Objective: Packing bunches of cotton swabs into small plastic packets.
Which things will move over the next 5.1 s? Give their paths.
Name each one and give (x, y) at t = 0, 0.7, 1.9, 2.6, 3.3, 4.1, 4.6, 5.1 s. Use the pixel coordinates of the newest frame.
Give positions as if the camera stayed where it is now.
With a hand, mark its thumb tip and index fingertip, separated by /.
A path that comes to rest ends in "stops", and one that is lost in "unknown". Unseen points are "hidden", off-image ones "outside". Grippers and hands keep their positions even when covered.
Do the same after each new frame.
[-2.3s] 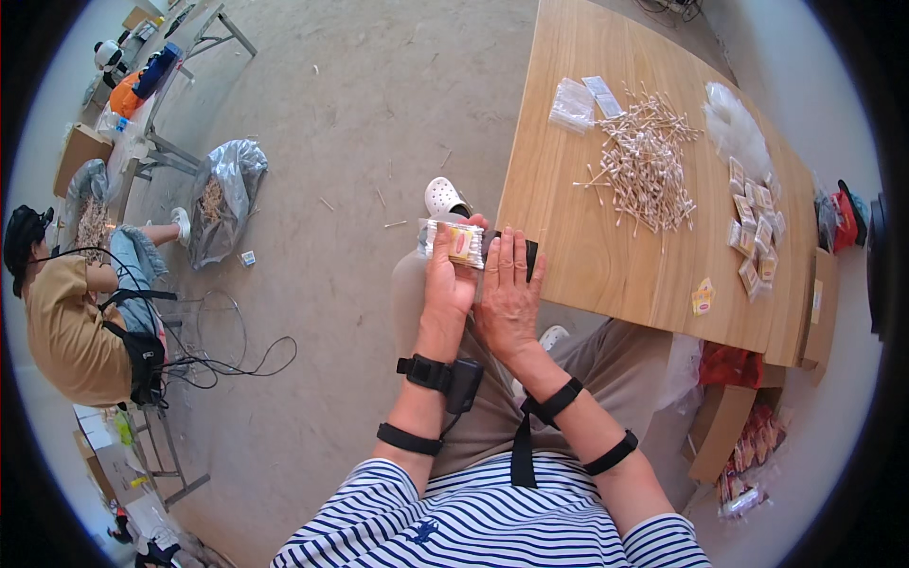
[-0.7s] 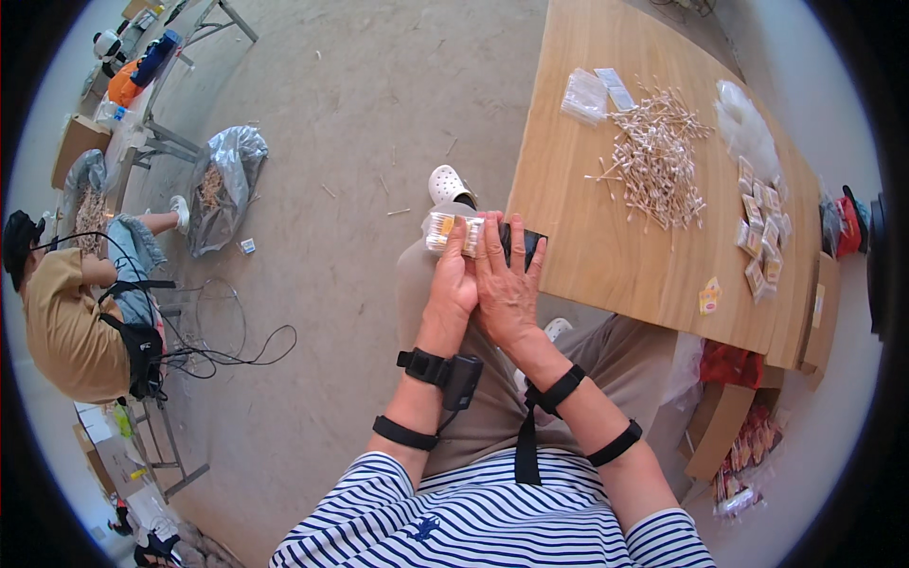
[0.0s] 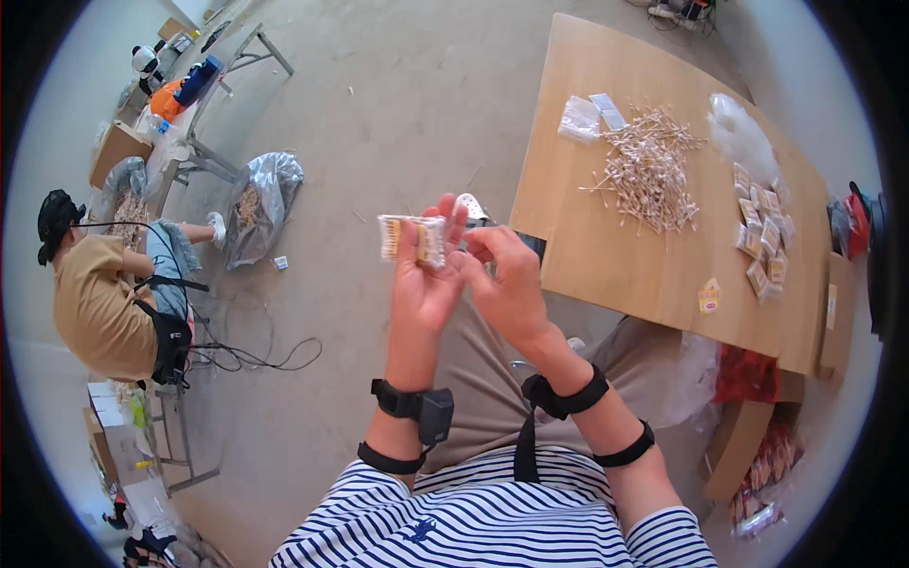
small plastic packet of cotton swabs with yellow label: (413, 240) (527, 279) (543, 274) (613, 253) (619, 294) (620, 302) (618, 322) (615, 321)
left hand: (401, 223)/(426, 211) (507, 252)/(555, 246) (532, 262)/(576, 232) (532, 276)/(529, 265) (611, 270)/(620, 248) (604, 289)/(603, 290) (612, 305)/(606, 304) (608, 302)/(604, 301)
right hand: (462, 260)/(471, 232) (573, 294)/(575, 296) (585, 288)/(583, 292) (617, 262)/(617, 259) (643, 296)/(643, 291) (659, 274)/(651, 285) (647, 288)/(642, 297) (647, 289)/(639, 300)

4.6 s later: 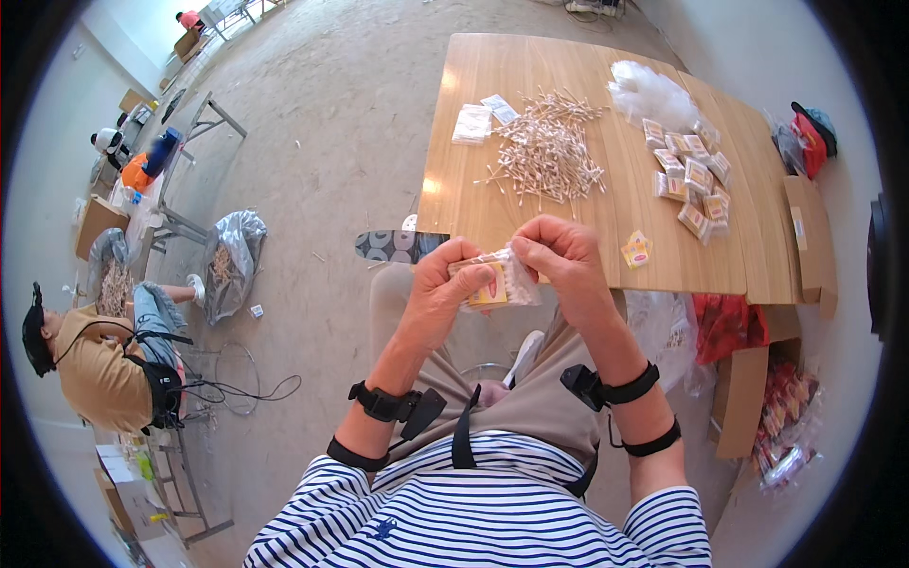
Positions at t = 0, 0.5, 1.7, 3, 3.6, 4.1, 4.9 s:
small plastic packet of cotton swabs with yellow label: (497, 280) (495, 280) (491, 295) (497, 299) (501, 304) (506, 299) (494, 310)
left hand: (484, 264)/(486, 267) (482, 264)/(484, 266) (474, 265)/(476, 262) (487, 281)/(490, 276) (498, 285)/(501, 280) (471, 280)/(471, 276) (481, 283)/(475, 278)
right hand: (516, 242)/(514, 252) (515, 243)/(513, 256) (506, 276)/(515, 270) (513, 290)/(516, 286) (510, 284)/(512, 284) (522, 282)/(524, 280) (500, 294)/(508, 290)

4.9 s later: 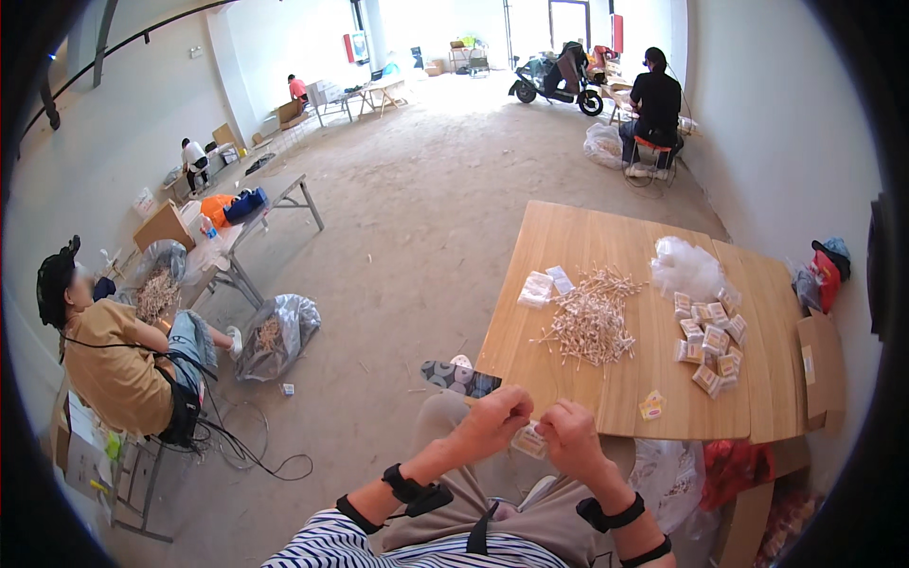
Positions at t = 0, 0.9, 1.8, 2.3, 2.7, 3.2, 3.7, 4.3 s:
small plastic packet of cotton swabs with yellow label: (531, 440) (548, 398) (552, 410) (553, 415) (543, 410) (537, 412) (541, 422) (550, 419)
left hand: (525, 418)/(523, 414) (502, 425)/(500, 421) (534, 399)/(538, 408) (534, 396)/(538, 409) (524, 389)/(529, 404) (518, 389)/(526, 405) (526, 393)/(530, 411) (539, 400)/(534, 410)
right hand: (538, 429)/(545, 427) (550, 396)/(552, 397) (576, 387)/(571, 398) (578, 389)/(575, 400) (566, 401)/(565, 405) (553, 417)/(555, 416) (561, 403)/(561, 408) (578, 394)/(570, 414)

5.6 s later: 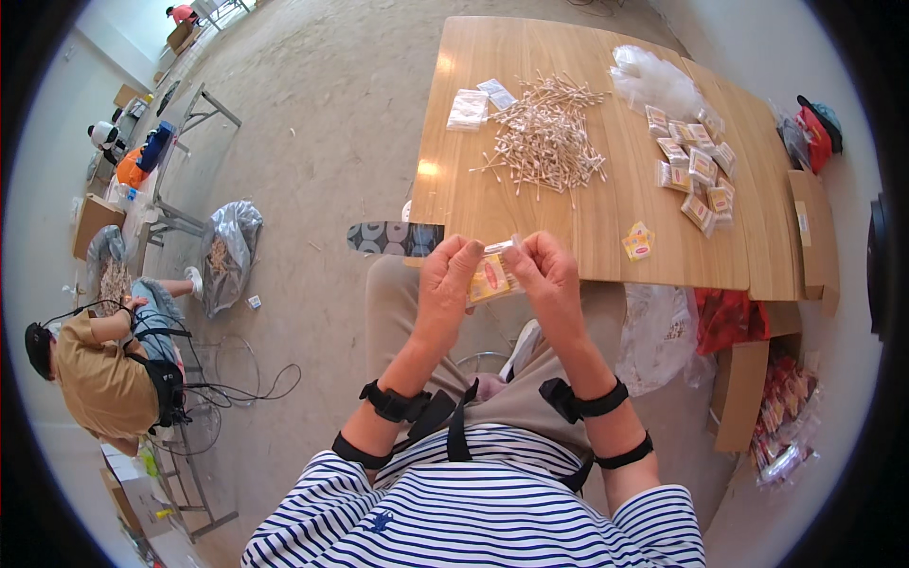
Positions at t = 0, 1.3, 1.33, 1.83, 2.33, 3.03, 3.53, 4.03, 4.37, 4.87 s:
small plastic packet of cotton swabs with yellow label: (493, 274) (488, 267) (486, 269) (452, 272) (447, 272) (508, 228) (508, 238) (488, 252) (501, 260) (639, 184)
left hand: (476, 243)/(482, 266) (458, 246)/(470, 260) (455, 244)/(466, 259) (429, 243)/(439, 262) (424, 244)/(434, 265) (422, 258)/(422, 263) (452, 261)/(453, 258) (474, 269)/(467, 259) (483, 275)/(478, 267) (471, 278)/(468, 271)
right hand: (508, 248)/(521, 270) (510, 229)/(514, 261) (505, 229)/(510, 260) (462, 245)/(481, 271) (460, 247)/(480, 278) (507, 214)/(517, 229) (517, 220)/(521, 229) (516, 244)/(523, 260) (524, 254)/(528, 264) (666, 201)/(661, 203)

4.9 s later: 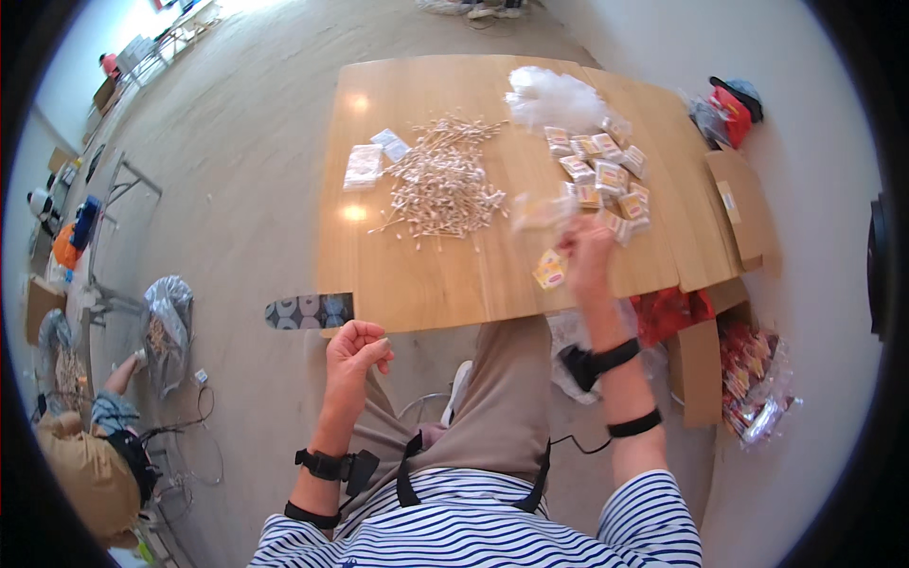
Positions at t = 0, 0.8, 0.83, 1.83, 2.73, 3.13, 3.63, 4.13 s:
small bunch of wooden cotton swabs: hidden hidden hidden (382, 281) (399, 284) (406, 286) (413, 295) (406, 297)
left hand: (386, 341)/(382, 334) (365, 345)/(362, 343) (364, 345)/(362, 344) (405, 332)/(390, 296) (423, 334)/(407, 295) (433, 345)/(413, 294) stops
right hand: (575, 225)/(569, 228) (404, 230)/(404, 224) (403, 229)/(403, 224) (423, 269)/(427, 263) (403, 257)/(403, 250) (423, 282)/(427, 277) (427, 289)/(429, 287) (420, 274)/(428, 268)

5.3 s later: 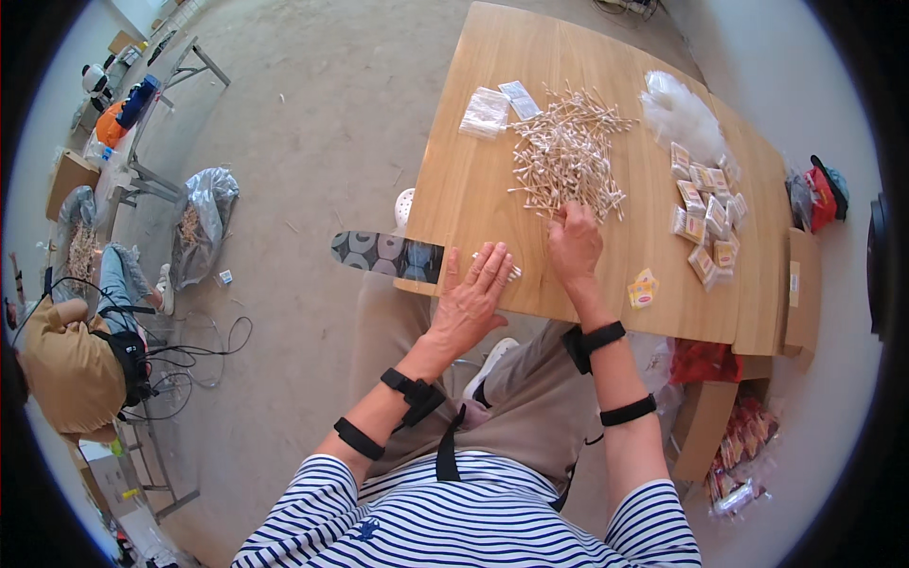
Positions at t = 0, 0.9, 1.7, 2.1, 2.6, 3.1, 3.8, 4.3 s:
right hand: (557, 220)/(561, 219) (537, 230)/(534, 225) (538, 227)/(544, 229) (532, 227)/(535, 227) (516, 229)/(517, 228) (520, 244)/(520, 243) (541, 213)/(539, 209) (548, 196)/(547, 195)

